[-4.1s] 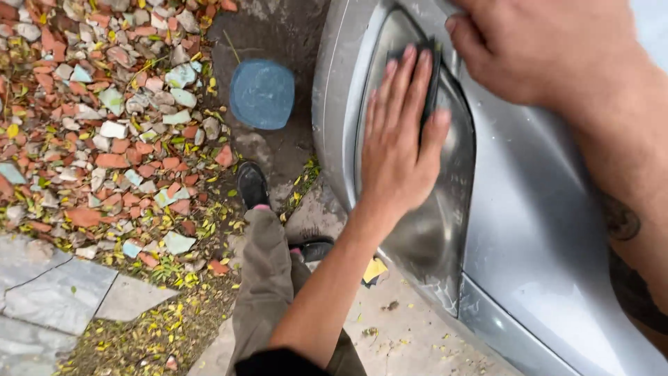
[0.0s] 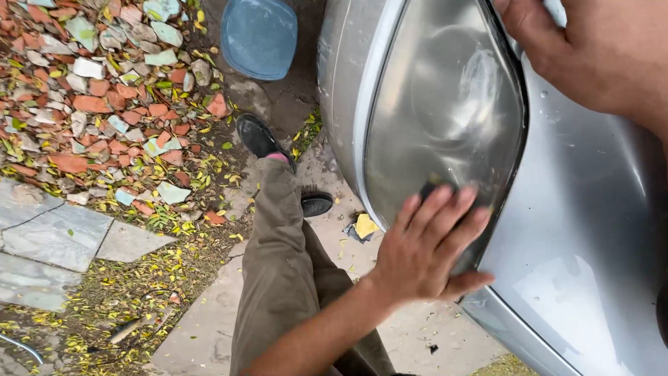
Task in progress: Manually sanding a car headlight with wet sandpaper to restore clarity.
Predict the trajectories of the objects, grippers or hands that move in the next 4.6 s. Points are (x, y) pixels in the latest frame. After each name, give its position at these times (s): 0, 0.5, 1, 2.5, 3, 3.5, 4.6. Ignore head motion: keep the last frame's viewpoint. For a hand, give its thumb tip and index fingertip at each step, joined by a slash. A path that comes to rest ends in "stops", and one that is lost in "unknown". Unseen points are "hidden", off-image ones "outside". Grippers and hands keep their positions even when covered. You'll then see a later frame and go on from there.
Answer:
dark sandpaper pad: (443, 214) (460, 93) (439, 185) (428, 129) (425, 208) (423, 169) (395, 195)
left hand: (500, 272)/(484, 200) (522, 180)/(499, 95) (502, 233)/(478, 159) (496, 175)/(455, 104) (485, 242)/(451, 181) (488, 208)/(452, 139) (456, 221)/(422, 161)

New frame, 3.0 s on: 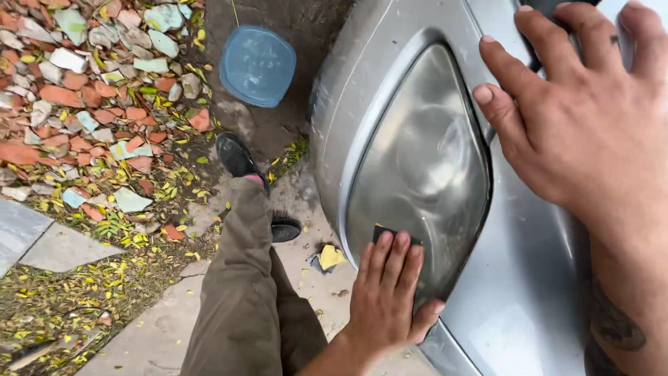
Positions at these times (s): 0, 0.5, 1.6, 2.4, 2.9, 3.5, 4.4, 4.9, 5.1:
dark sandpaper pad: (396, 251) (397, 217) (371, 236) (375, 217) (369, 222) hidden hidden (392, 213) (396, 211)
left hand: (442, 287)/(420, 230) (448, 257)/(424, 195) (421, 265)/(397, 209) (428, 243)/(402, 182) (418, 247)/(391, 194) (494, 170)/(459, 93) (486, 202)/(446, 121) (441, 262)/(415, 199) (522, 163)/(481, 82)
right hand: (482, 75)/(495, 29) (498, 80)/(496, 42) (495, 85)/(488, 47) (498, 95)/(490, 58) (500, 92)/(492, 55) (508, 91)/(498, 55) (501, 86)/(492, 48) (520, 77)/(483, 39) (512, 76)/(493, 50)

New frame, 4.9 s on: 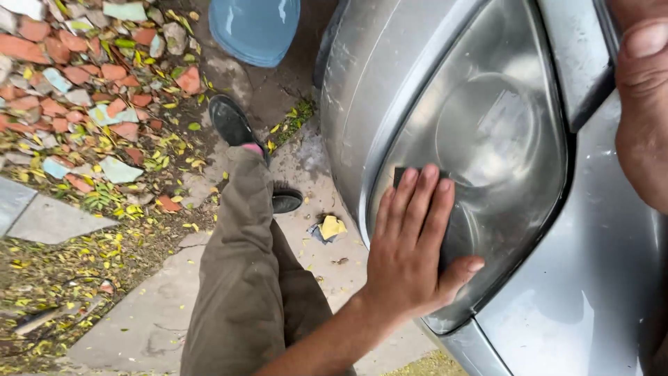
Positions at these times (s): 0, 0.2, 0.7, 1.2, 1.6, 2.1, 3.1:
dark sandpaper pad: (420, 201) (424, 198) (435, 192) (417, 209) (438, 197) (486, 100) (439, 246)
left hand: (480, 261)/(448, 184) (591, 142)/(549, 32) (486, 257)/(463, 170) (470, 267)/(447, 194) (496, 262)/(475, 178) (569, 167)/(538, 61) (483, 316)/(485, 255)
right hand: (655, 21)/outside (644, 19)/outside (600, 0)/(571, 0) (580, 3)/(576, 38) outside/(583, 49) outside/(572, 59) outside/(592, 53)

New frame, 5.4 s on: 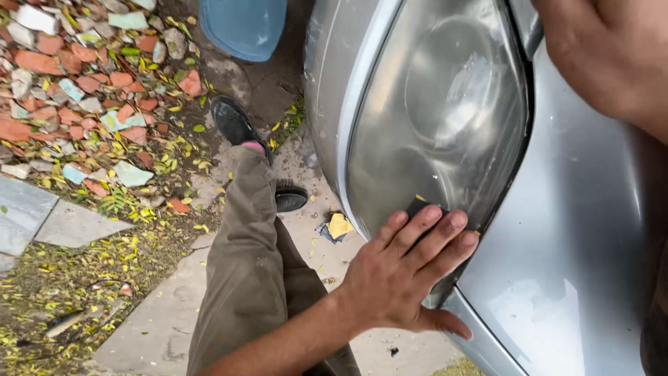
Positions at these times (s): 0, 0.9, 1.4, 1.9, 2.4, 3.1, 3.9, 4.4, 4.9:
dark sandpaper pad: (430, 226) (446, 187) (472, 88) (433, 186) (428, 202) (426, 211) (423, 203) (461, 80) (448, 60)
left hand: (480, 332)/(472, 234) (507, 282)/(488, 176) (542, 236)/(505, 94) (477, 233)/(470, 163) (484, 249)/(468, 174) (485, 246)/(463, 170) (487, 242)/(457, 167) (523, 119)/(484, 37) (497, 114)/(467, 43)
right hand: outside/(538, 26) outside outside outside outside outside outside outside outside

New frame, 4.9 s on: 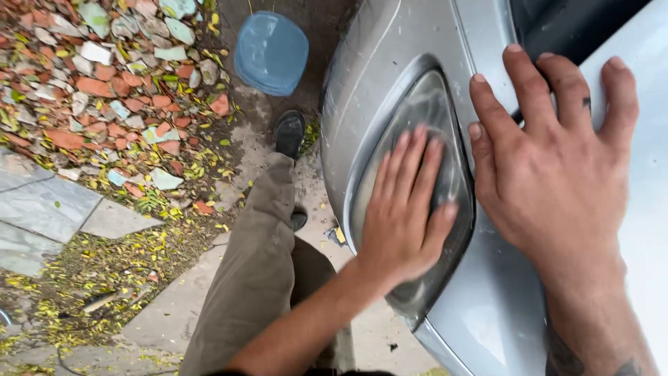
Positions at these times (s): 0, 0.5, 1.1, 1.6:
dark sandpaper pad: (417, 169) (389, 209) (410, 156) (376, 196)
left hand: (447, 214)/(433, 157) (410, 238)/(414, 191) (422, 188)/(429, 141) (388, 222)/(390, 184)
right hand: (485, 123)/(493, 81) (480, 126)/(482, 87) (495, 126)/(486, 95) (492, 121)/(485, 87)

